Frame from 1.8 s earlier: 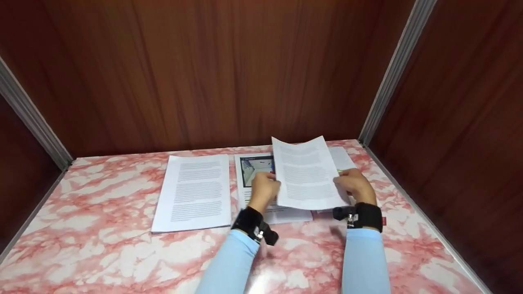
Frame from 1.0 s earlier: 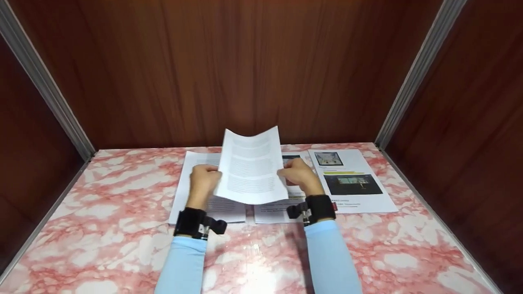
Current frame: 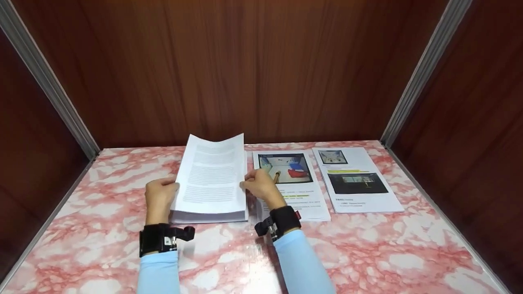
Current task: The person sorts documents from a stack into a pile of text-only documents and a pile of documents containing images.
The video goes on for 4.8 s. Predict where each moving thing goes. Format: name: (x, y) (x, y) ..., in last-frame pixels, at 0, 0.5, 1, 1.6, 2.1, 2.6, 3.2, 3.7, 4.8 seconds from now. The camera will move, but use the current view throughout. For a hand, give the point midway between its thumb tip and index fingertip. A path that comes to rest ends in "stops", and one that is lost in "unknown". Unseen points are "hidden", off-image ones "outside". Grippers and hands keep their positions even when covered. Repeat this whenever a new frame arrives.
text-only printed sheet: (212, 175) (211, 180) (212, 183) stops
left hand: (182, 180) (181, 186) (181, 190) (181, 193) (182, 195) (182, 193) (215, 165) (319, 178) (347, 195)
right hand: (247, 180) (247, 184) (248, 188) (250, 190) (253, 191) (256, 186) (292, 164) unknown

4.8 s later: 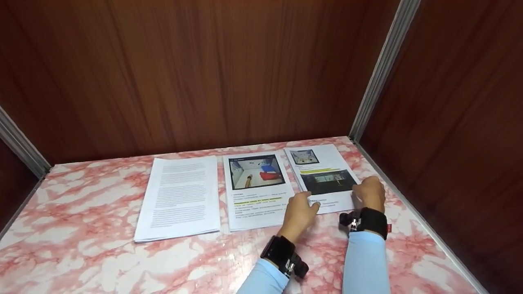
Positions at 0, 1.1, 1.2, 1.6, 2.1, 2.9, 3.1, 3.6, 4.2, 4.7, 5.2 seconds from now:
sheet with two photos and yellow highlight: (325, 177) (317, 159) (312, 156) (284, 144) (255, 154) (258, 180) (258, 183) (259, 185) stops
left hand: (318, 194) (295, 181) (289, 179) (256, 171) (226, 178) (232, 201) (231, 204) (232, 209) stops
right hand: (361, 186) (358, 171) (354, 167) (324, 159) (294, 164) (293, 181) (294, 185) (296, 188) (297, 190) (299, 189) (301, 186)

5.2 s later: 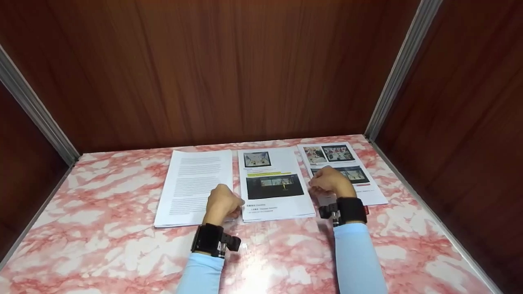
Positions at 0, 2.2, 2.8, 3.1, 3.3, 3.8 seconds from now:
left hand: (244, 201) (325, 185) (321, 190) (322, 191) (320, 192) (317, 188)
right hand: (315, 182) (379, 185) stops

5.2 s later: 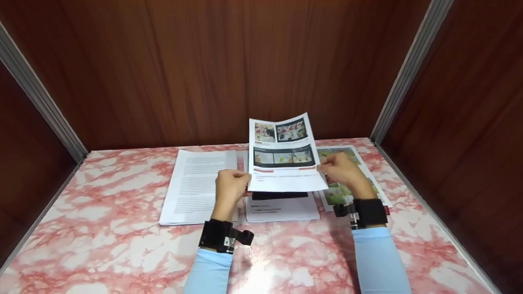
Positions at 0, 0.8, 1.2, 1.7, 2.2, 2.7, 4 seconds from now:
sheet with three photos and red labels: (284, 154) (280, 173) (278, 179) (276, 181) (276, 180) (278, 176) (278, 176)
left hand: (254, 173) (250, 194) (250, 200) (250, 203) (251, 204) (249, 196) (328, 184)
right hand: (323, 165) (314, 180) (314, 188) (314, 193) (316, 193) (325, 183) (381, 174)

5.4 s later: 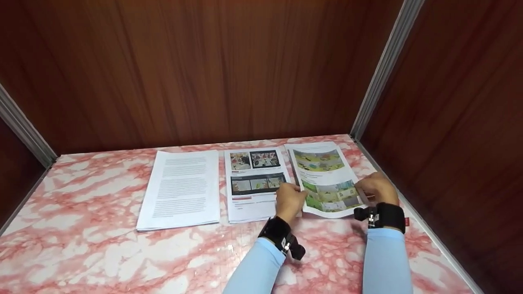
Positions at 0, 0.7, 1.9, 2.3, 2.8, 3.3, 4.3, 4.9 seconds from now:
sheet with green picture grids: (324, 179) (299, 161) (256, 171) (258, 177) stops
right hand: (362, 190) (337, 171) (297, 174) (295, 178) (295, 182) (297, 181) (295, 177) (297, 174)

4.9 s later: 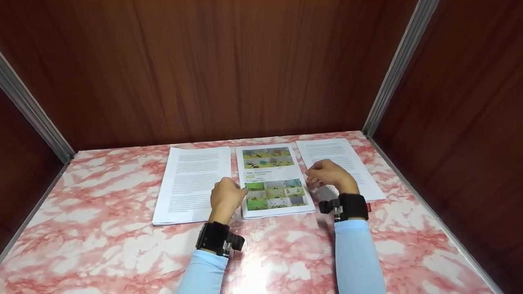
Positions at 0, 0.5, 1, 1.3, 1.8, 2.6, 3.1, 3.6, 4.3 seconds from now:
text-only printed sheet: (339, 165) (339, 165) (339, 165) (339, 165) (341, 171) (342, 172) (344, 167) (345, 162) (333, 153)
left hand: (248, 190) (303, 178) (330, 188) (333, 188) (327, 183) (329, 185) (330, 185) (323, 182) (311, 175)
right hand: (310, 171) (359, 155) (377, 173) (375, 174) (378, 181) (380, 181) (381, 176) (384, 172) (370, 167)

